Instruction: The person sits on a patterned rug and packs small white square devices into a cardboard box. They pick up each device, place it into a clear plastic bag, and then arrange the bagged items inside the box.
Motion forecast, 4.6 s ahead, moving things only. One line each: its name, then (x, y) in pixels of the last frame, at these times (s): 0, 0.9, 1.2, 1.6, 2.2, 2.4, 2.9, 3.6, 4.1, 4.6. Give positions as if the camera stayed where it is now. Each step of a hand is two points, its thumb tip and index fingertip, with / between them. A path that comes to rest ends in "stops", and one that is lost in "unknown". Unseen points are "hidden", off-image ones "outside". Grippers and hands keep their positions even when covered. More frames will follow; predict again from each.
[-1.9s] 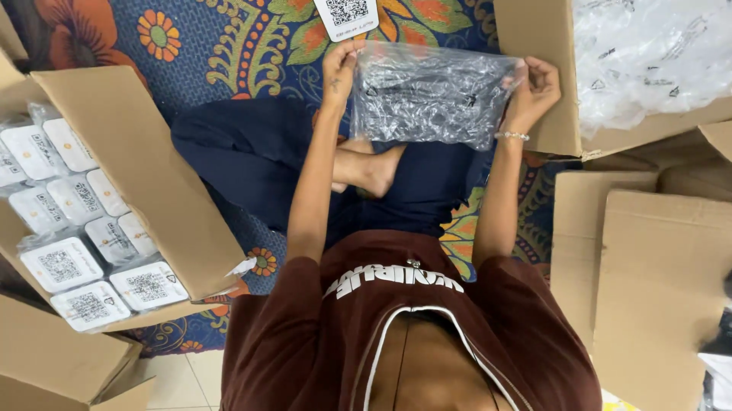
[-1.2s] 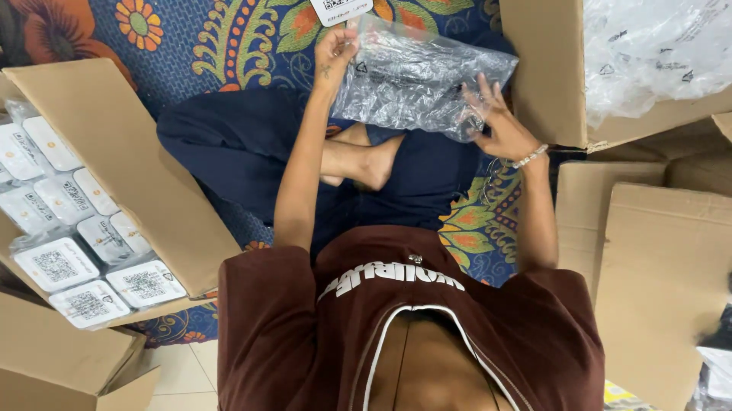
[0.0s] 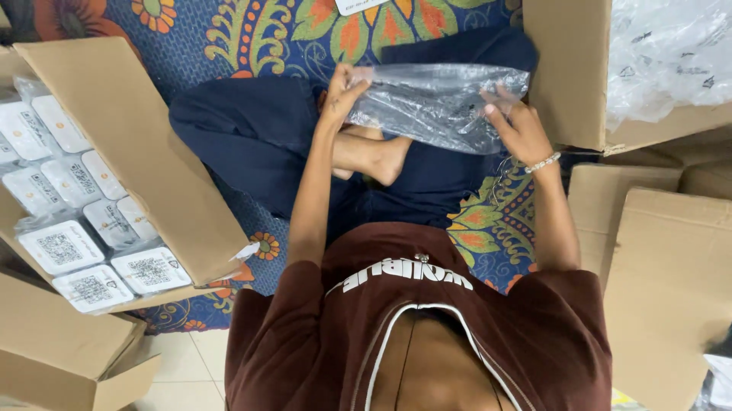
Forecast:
clear plastic bag: (437, 105) (443, 97) (412, 107) (405, 95) (397, 101) (380, 101) (292, 67) (184, 66) (207, 76) (220, 57)
left hand: (367, 82)/(355, 75) (363, 92)/(368, 85) (346, 105)/(343, 116) (345, 115)/(348, 113) (336, 117)/(325, 85) (314, 112)/(302, 75) (213, 89)/(181, 47) (314, 41)/outside outside (291, 4)/(280, 3)
right hand: (490, 111)/(483, 113) (512, 71)/(504, 72) (470, 57)/(464, 63) (464, 43)/(458, 44) (471, 56)/(467, 60) (461, 52)/(453, 55) outside (307, 19)/(301, 19) (303, 6)/outside outside

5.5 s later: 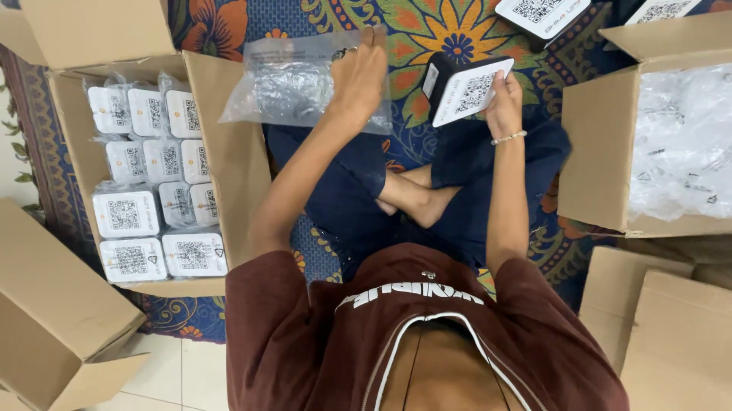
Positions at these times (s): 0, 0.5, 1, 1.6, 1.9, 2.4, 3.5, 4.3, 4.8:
clear plastic bag: (303, 83) (324, 104) (359, 121) (360, 90) (346, 101) (376, 104) (423, 94) (429, 104) (432, 107)
white square QR code device: (471, 91) (449, 108) (446, 97) (439, 104) (403, 127) (390, 112) (421, 92) (424, 98) (433, 120)
left hand: (370, 76)/(373, 28) (386, 99)/(397, 48) (412, 124)/(421, 61) (418, 141)/(441, 92) (428, 140)/(447, 92) (455, 155)/(481, 122) (434, 126)/(435, 116) (400, 147)/(388, 132) (392, 120)/(385, 96)
right hand: (499, 69)/(488, 64) (455, 64)/(435, 68) (463, 74)/(446, 80) (468, 100)/(464, 86) (439, 135)/(438, 114) (424, 143)/(431, 126) (440, 106)/(441, 89) (479, 135)/(482, 119) (475, 109)/(487, 90)

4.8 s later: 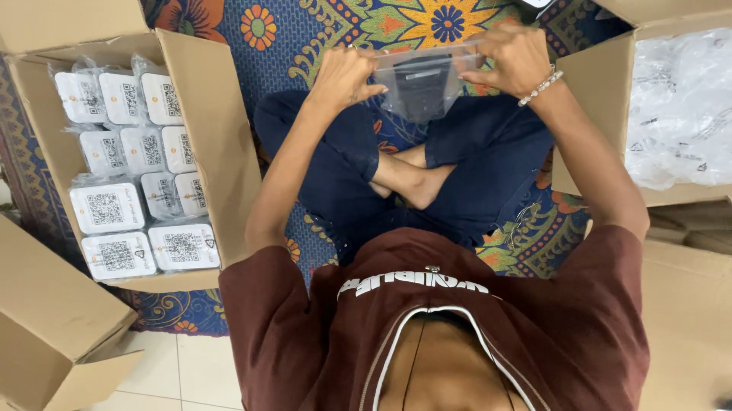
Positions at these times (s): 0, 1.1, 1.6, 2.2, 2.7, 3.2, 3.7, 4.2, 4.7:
clear plastic bag: (421, 78) (435, 72) (429, 77) (430, 66) (424, 109) (413, 113) (416, 102) (291, 107) (180, 166)
white square QR code device: (421, 82) (436, 71) (430, 64) (432, 63) (425, 109) (414, 108) (415, 103) (292, 110) (178, 168)
left hand: (381, 93)/(373, 69) (395, 69)/(391, 72) (392, 96)/(419, 47) (397, 96)/(423, 71) (426, 118)/(424, 92) (408, 113)/(405, 86) (400, 94)/(386, 82) (275, 130)/(270, 114) (149, 187)/(168, 180)
right hand: (464, 76)/(475, 55) (471, 73)/(487, 76) (455, 101)/(443, 86) (456, 80)/(462, 63) (433, 97)/(429, 80) (415, 108)/(427, 84) (426, 85)/(434, 77) (292, 95)/(300, 87) (239, 177)/(228, 162)

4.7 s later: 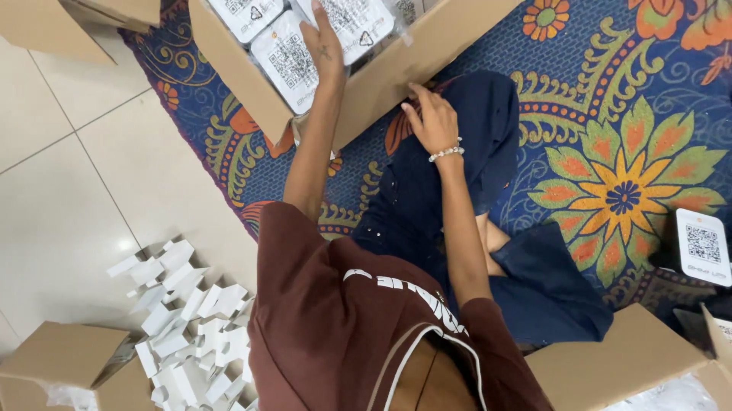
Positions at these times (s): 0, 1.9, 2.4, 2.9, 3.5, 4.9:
clear plastic bag: (352, 22) hidden (345, 45) (330, 36) (310, 22) (379, 25)
white square QR code device: (349, 21) hidden (345, 45) (330, 36) (310, 22) (379, 25)
white square QR code device: (702, 245) (702, 245) (702, 245) (702, 245) (702, 245) (711, 170)
right hand: (407, 101)/(415, 80) (411, 91)/(411, 87) (410, 93)/(410, 88) (409, 92)/(409, 88) (398, 102)/(398, 97) (663, 226)/(666, 228)

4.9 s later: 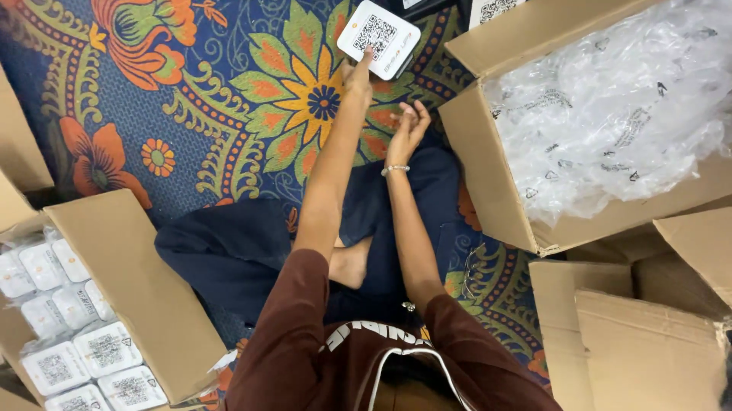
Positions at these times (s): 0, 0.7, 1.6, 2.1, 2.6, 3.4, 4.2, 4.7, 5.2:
white square QR code device: (379, 39) (298, 146) (315, 143) stops
clear plastic bag: hidden hidden hidden hidden (632, 184) (420, 124) (356, 146) stops
left hand: (369, 50)/(361, 43) (294, 148)/(285, 133) (416, 212)/(421, 192) (411, 209)/(412, 188) (408, 210)/(409, 188) (371, 174)/(336, 131) (346, 181)/(332, 159) (360, 198)/(348, 165) (332, 186)/(331, 179)
right hand: (409, 110)/(416, 102) (392, 119)/(399, 113) (560, 154)/(576, 148) unknown

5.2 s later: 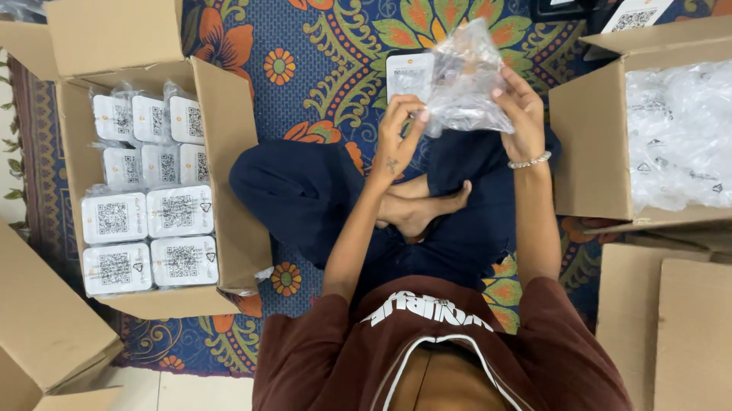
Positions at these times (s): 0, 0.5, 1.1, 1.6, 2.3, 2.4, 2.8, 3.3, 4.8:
clear plastic bag: (464, 82) (410, 134) (390, 139) (408, 139) (455, 143) (456, 142) (463, 148) (460, 154) (422, 169)
left hand: (429, 117)/(429, 112) (352, 75)/(356, 81) (390, 76)/(382, 69) (392, 85)/(380, 77) (413, 128)/(424, 116) (418, 130)/(422, 118) (421, 140)/(415, 119) (412, 139)/(419, 126) (445, 85)/(435, 82)
right hand: (493, 92)/(497, 70) (454, 116)/(452, 104) (404, 155)/(429, 133) (464, 117)/(466, 118) (539, 104)/(538, 104) (543, 104)/(543, 104) (542, 106)/(548, 107) (542, 120)/(548, 120) (467, 101)/(482, 91)

